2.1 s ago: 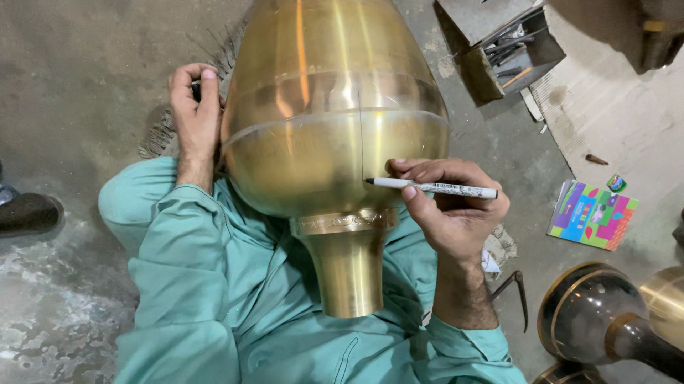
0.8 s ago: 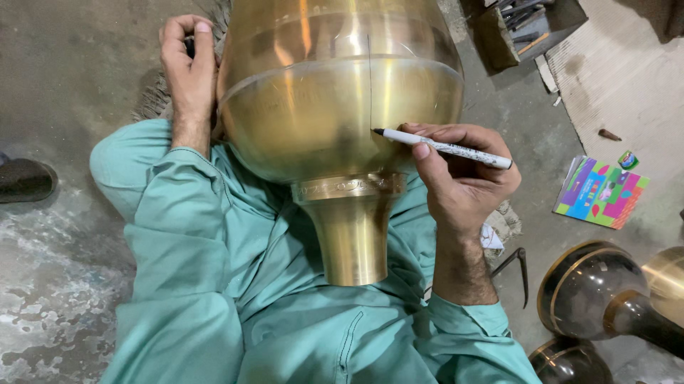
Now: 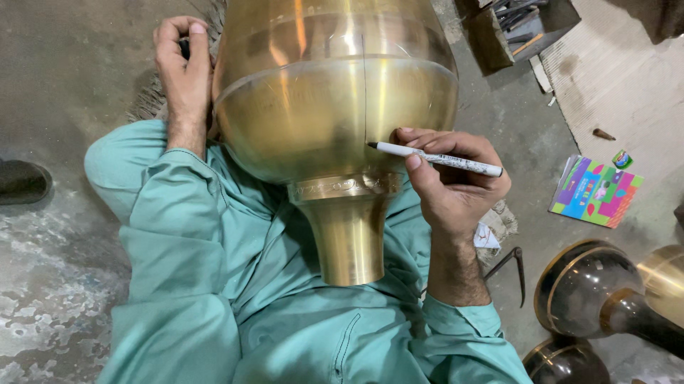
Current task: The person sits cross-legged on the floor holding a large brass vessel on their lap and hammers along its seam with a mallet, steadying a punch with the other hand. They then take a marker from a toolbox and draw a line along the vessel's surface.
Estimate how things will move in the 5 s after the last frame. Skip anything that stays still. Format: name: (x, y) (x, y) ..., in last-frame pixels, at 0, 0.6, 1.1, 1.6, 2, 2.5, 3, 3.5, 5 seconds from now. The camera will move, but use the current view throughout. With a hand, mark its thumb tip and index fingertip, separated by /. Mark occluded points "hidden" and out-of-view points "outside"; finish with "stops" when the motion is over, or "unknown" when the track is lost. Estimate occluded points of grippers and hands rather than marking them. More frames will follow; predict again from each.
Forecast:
white marker pen: (436, 159) (433, 165) (430, 171) (423, 177) (421, 177) (419, 183) stops
left hand: outside/(201, 2) outside outside/(202, 0) outside/(204, 4) (203, 8)/(203, 10) (329, 179)/(314, 124) (333, 177)/(315, 122) stops
right hand: (413, 152)/(431, 146) (411, 160)/(429, 153) (407, 164)/(424, 160) (401, 170)/(415, 166) (399, 171)/(411, 168) (398, 177)/(413, 172) (400, 176)/(419, 171) (401, 176)/(419, 172) (397, 176)/(413, 173)

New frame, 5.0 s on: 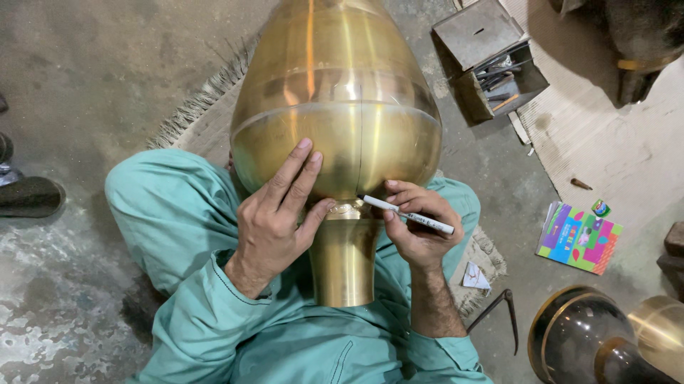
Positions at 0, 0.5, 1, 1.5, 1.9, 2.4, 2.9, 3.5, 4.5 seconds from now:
white marker pen: (407, 213) (473, 201) (447, 132) (455, 131) (461, 130) (470, 128) (497, 201) (462, 167) (429, 141)
left hand: (331, 204)/(318, 154) (327, 205)/(317, 153) (197, 35)/(226, 51) (227, 29)/(267, 65) (248, 53)/(273, 63) (238, 68)/(235, 61) (298, 201)/(299, 129) (303, 198)/(291, 143) (305, 213)/(292, 165)
right hand: (388, 207)/(403, 205) (463, 201)/(479, 194) (459, 116)/(449, 99) (410, 109)/(396, 95) (440, 112)/(429, 93) (461, 125)/(467, 106) (510, 208)/(497, 180) (470, 176)/(464, 147) (423, 145)/(427, 129)

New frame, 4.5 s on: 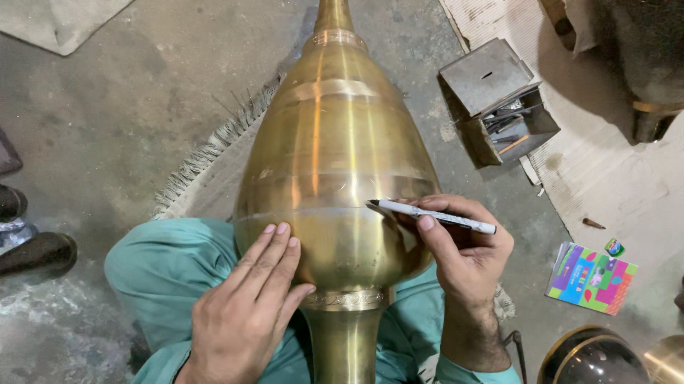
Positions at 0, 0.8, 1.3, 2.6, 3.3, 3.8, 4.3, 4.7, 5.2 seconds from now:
right hand: (426, 219)/(430, 203) (416, 208)/(423, 195) (415, 205)/(421, 194) (415, 207)/(422, 192) (414, 210)/(420, 197) (413, 209)/(420, 196) (414, 215)/(420, 201) (415, 217)/(422, 201) (417, 221)/(422, 208)

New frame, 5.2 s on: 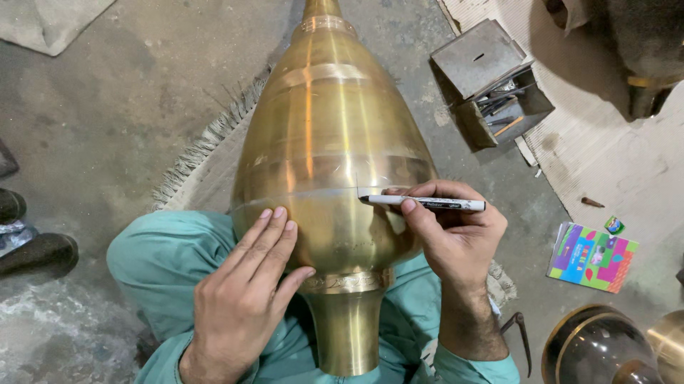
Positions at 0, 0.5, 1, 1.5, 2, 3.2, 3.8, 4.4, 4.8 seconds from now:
white marker pen: (422, 203) (424, 203) (424, 204) (424, 212) (424, 222) (425, 231) (424, 242) (422, 253) (420, 259)
right hand: (412, 203)/(416, 190) (413, 203)/(418, 189) (412, 205)/(419, 190) (412, 212)/(418, 198) (412, 222)/(417, 209) (413, 231)/(421, 220) (410, 239)/(415, 230) (406, 248)/(413, 241) (403, 253)/(412, 248)

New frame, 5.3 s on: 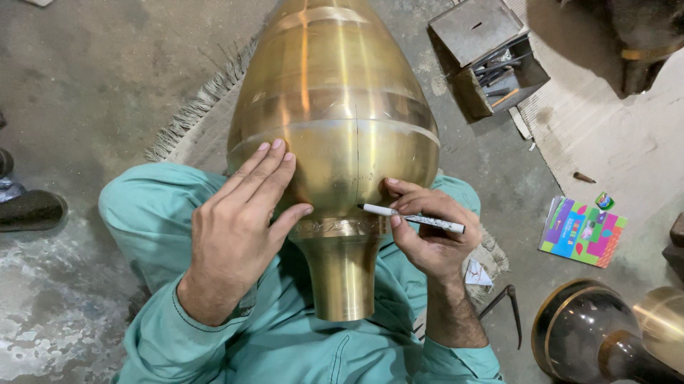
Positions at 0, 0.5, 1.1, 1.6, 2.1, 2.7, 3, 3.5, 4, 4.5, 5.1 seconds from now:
large brass vessel: (332, 128) (333, 128) (334, 128) (334, 128) (332, 127) (332, 127) (332, 126) (336, 128) (330, 131) (337, 124) (353, 120)
white marker pen: (413, 218) (406, 223) (409, 228) (418, 229) (410, 220) (407, 218) (472, 203) (452, 160) (432, 175) (450, 138) (470, 142)
black marker cap: hidden hidden hidden hidden hidden hidden hidden hidden (238, 114) (213, 131) (210, 129)
left hand: (304, 211)/(290, 157) (303, 208)/(289, 155) (303, 207)/(290, 154) (303, 206)/(290, 153) (306, 206)/(291, 152) (303, 206)/(288, 152) (302, 203)/(289, 151) (290, 176)/(267, 119) (286, 154)/(251, 83) (265, 158)/(244, 88) (256, 155)/(245, 82)
right hand: (396, 210)/(403, 207) (389, 217)/(397, 213) (395, 222)/(401, 219) (406, 226)/(415, 219) (397, 216)/(404, 211) (394, 213)/(403, 209) (470, 205)/(474, 196) (450, 153)/(450, 131) (425, 154)/(421, 135) (449, 140)/(443, 121) (459, 143)/(462, 123)

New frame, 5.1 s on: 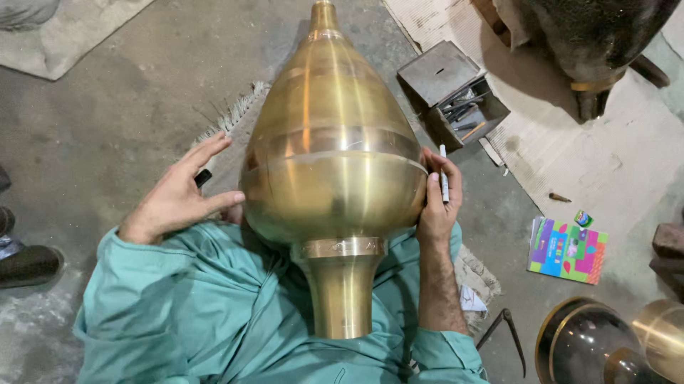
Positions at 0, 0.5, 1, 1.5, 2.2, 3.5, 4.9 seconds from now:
large brass vessel: (333, 160) (324, 159) (319, 161) stops
white marker pen: (444, 173) (477, 192) (417, 191) (399, 172) (394, 172) stops
left hand: (245, 198)/(234, 133) (303, 235)/(301, 159) (292, 243)/(285, 171) (288, 248)/(281, 181) (290, 252)/(280, 186) (290, 249)/(281, 182) (291, 246)/(282, 177)
right hand: (434, 174)/(435, 156) (470, 195)/(471, 171) (412, 192)/(403, 178) (387, 175)/(388, 161) (378, 173)/(383, 162) stops

